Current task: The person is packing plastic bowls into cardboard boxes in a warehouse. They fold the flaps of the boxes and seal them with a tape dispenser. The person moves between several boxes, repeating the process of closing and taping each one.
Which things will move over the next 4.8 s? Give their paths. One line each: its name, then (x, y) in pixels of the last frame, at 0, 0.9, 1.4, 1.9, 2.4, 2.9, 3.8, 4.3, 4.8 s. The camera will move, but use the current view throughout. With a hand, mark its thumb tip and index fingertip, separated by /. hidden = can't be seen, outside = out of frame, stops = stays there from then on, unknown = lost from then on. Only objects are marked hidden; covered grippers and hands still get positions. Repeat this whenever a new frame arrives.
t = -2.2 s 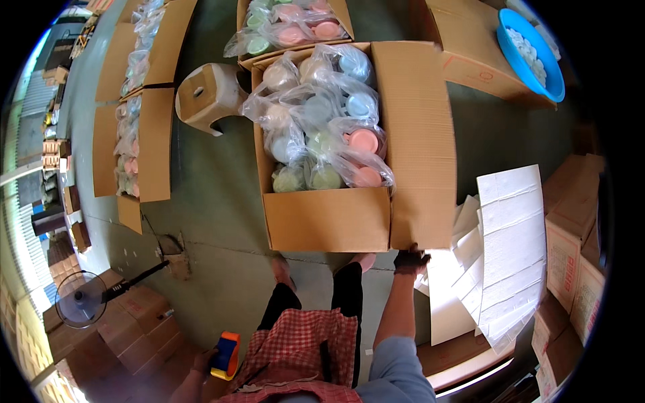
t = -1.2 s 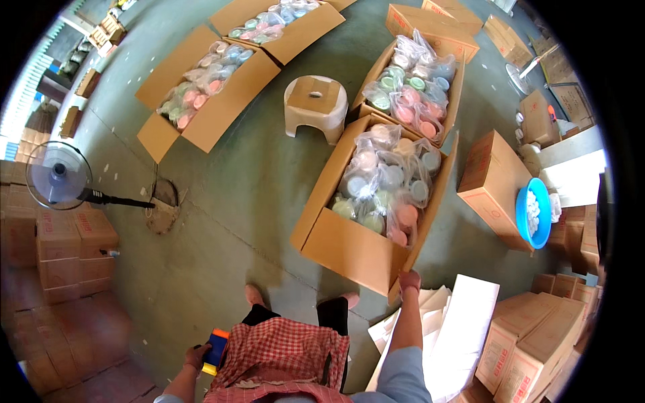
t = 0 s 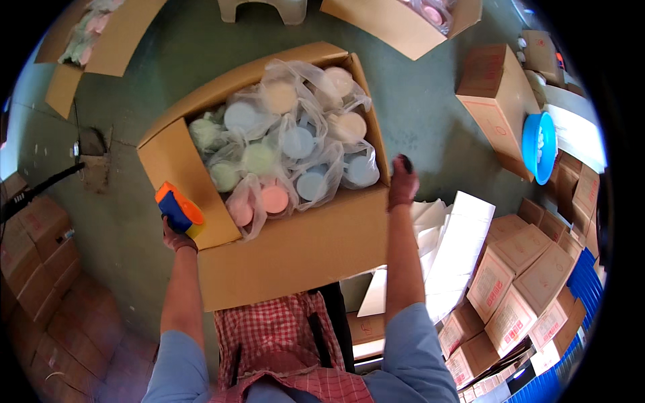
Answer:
blue and orange tape dispenser: (179, 210) (191, 211) (126, 204) (143, 131) (154, 138) (243, 162) (326, 148) (330, 144) (193, 214)
cardboard box of plastic bowls: (277, 166) (278, 172) (265, 145) (249, 147) (273, 163) (265, 153) (287, 136) (281, 140) (259, 164)
left hand: (165, 216)/(169, 213) (174, 220)/(179, 214) (112, 209)/(119, 197) (136, 140)/(143, 134) (130, 146)/(144, 133) (225, 173)/(226, 172) (313, 157)/(299, 144) (326, 155)/(311, 143) (190, 234)/(181, 213)
right hand: (397, 159)/(396, 161) (430, 248)/(427, 246) (343, 156)/(335, 162) (350, 156)/(345, 160) (352, 156)/(348, 161) (336, 154)/(330, 159) (403, 128)/(400, 132) (381, 123)/(381, 126) (375, 132)/(389, 122)

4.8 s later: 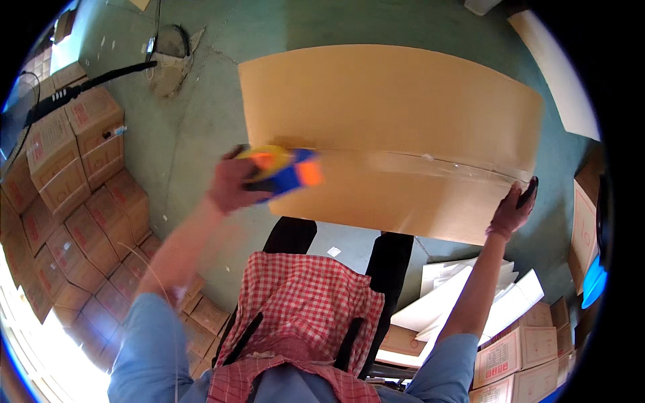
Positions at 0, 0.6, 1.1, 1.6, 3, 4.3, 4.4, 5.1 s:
blue and orange tape dispenser: (283, 171) (261, 151) (236, 255) (200, 254) (112, 87) outside outside outside
cardboard box of plastic bowls: (388, 146) (370, 143) (376, 150) hidden hidden hidden hidden hidden
left hand: (272, 195)/(266, 164) (278, 152)/(267, 151) (233, 252)/(231, 256) (195, 253)/(199, 253) (103, 92)/(112, 88) outside outside outside
right hand: (516, 180)/(530, 177) (366, 144)/(366, 144) (359, 153)/(360, 152) (360, 253)/(359, 243) (219, 64)/(219, 71) outside outside unknown

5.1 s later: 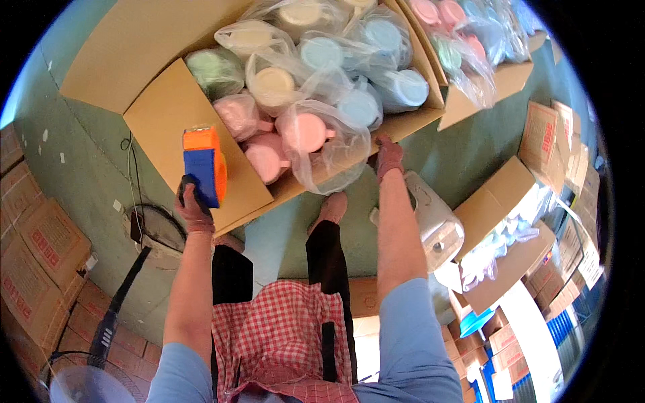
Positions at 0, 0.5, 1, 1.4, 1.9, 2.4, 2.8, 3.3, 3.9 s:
blue and orange tape dispenser: (205, 166) (167, 193) (161, 196) (162, 194) (162, 198) (167, 194) (164, 191) (245, 193) (215, 211)
cardboard box of plastic bowls: (287, 101) (258, 140) (262, 149) (260, 148) (271, 157) (257, 154) (250, 170) (251, 151) (236, 157)
left hand: (187, 184)/(189, 178) (149, 204)/(151, 203) (145, 208)/(148, 205) (145, 208)/(147, 203) (145, 211)/(146, 205) (150, 208)/(152, 204) (144, 198)/(145, 194) (228, 220)/(215, 204) (204, 235)/(198, 215)
right hand: (377, 136)/(376, 139) (340, 234)/(338, 233) (401, 222)/(387, 204) (389, 195)/(380, 190) (386, 245)/(389, 236) (386, 227)/(379, 224) (394, 252)/(376, 250) (390, 155)/(375, 157) (351, 144)/(353, 123)

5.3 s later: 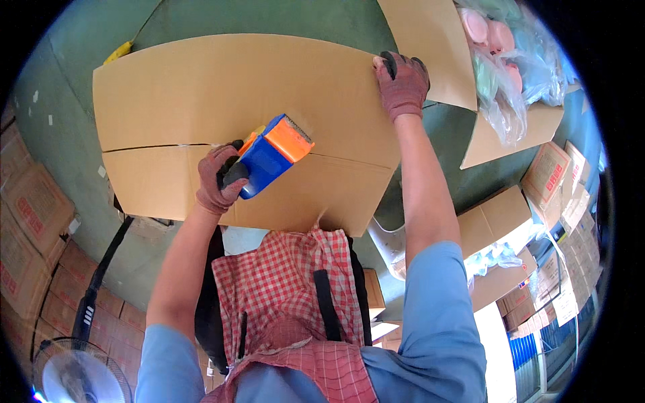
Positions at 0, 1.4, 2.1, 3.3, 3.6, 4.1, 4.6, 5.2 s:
blue and orange tape dispenser: (270, 155) (365, 168) (90, 170) (181, 122) (197, 114) (232, 156) (219, 181) (517, 79)
cardboard box of plastic bowls: (252, 136) (289, 132) (302, 138) (257, 133) (253, 134) (263, 149) (312, 106) (312, 106)
cardboard box of plastic bowls: (499, 76) (499, 76) (499, 76) (499, 76) (499, 76) (499, 76) (502, 69) (563, 99)
left hand: (249, 181)/(236, 152) (355, 179)/(331, 160) (85, 185)/(76, 175) (174, 136)/(173, 133) (195, 124)/(197, 129) (227, 166)/(225, 169) (215, 195)/(214, 190) (512, 88)/(500, 77)
right hand: (378, 64)/(392, 58) (388, 154)/(386, 151) (449, 171)/(441, 173) (413, 145)/(408, 150) (404, 135)/(401, 140) (354, 202)/(354, 208) (434, 100)/(431, 98) (501, 112)/(493, 109)

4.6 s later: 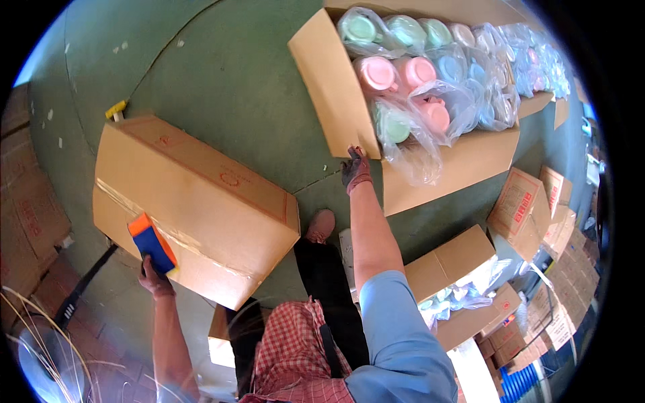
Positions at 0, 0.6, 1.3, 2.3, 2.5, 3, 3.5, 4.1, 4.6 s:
blue and orange tape dispenser: (153, 245) (426, 107) (401, 114) (325, 120) (307, 125) (315, 122) (498, 3) (399, 89) (413, 92)
cardboard box of plastic bowls: (413, 101) (466, 103) (457, 129) (430, 148) (422, 144) (466, 148) (515, 148) (465, 151) (471, 135)
left hand: (149, 256)/(150, 252) (415, 120)/(401, 112) (399, 117)/(386, 118) (324, 121)/(310, 121) (300, 126)/(291, 126) (309, 122)/(301, 121) outside (398, 79)/(386, 79) (422, 79)/(405, 80)
right hand: (352, 152)/(353, 150) (423, 149)/(413, 148) (438, 206)/(435, 201) (452, 256)/(445, 245) (466, 235)/(460, 235) (465, 248)/(459, 236) (425, 217)/(427, 210) (418, 295)/(413, 295) (449, 177)/(445, 176)

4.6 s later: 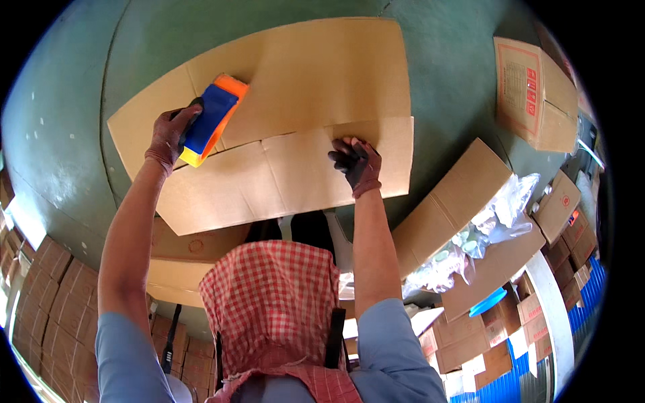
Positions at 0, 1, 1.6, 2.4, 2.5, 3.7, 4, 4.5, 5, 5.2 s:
blue and orange tape dispenser: (213, 119) (273, 153) (365, 130) (123, 220) (117, 225) (116, 196) (208, 159) (192, 147) (246, 169) (323, 176)
cardboard box of plastic bowls: (277, 129) (282, 110) (334, 105) (265, 141) (264, 140) (264, 140) (247, 134) (300, 131) (350, 180) (350, 180)
left hand: (198, 107)/(200, 111) (262, 177)/(249, 157) (366, 139)/(342, 118) (124, 231)/(120, 226) (114, 233)/(111, 231) (116, 206)/(115, 201) (225, 181)/(203, 178) (197, 164)/(186, 156) (235, 175)/(230, 181) (313, 181)/(307, 175)
right hand: (360, 141)/(353, 143) (306, 118)/(302, 122) (400, 109)/(395, 112) (432, 104)/(429, 105) (434, 104)/(428, 104) (426, 101)/(433, 104) (414, 102)/(434, 101) (300, 158)/(307, 126) (379, 284)/(376, 280) (355, 289)/(349, 286)

